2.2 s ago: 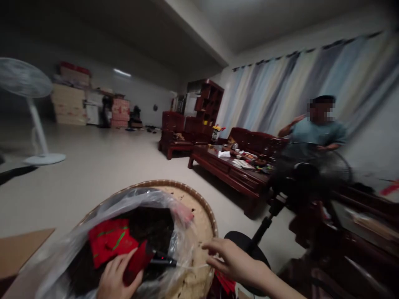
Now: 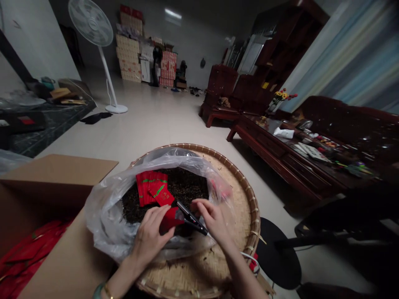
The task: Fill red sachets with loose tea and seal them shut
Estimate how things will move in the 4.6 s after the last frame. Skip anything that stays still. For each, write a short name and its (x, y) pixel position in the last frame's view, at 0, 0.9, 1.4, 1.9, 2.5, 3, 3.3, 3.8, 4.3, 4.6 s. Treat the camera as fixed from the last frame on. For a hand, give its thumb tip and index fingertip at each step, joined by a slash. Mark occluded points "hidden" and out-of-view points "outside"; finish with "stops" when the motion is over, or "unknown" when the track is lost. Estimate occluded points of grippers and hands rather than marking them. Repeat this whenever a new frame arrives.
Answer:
right hand: (197, 205)/(189, 206) (203, 213)/(199, 204) (202, 214)/(198, 206) (201, 214)/(198, 206) (201, 200)/(197, 195) (195, 201)/(193, 191) (200, 191)/(198, 184) (208, 185)/(203, 185) (202, 188)/(199, 185) (204, 191)/(198, 188)

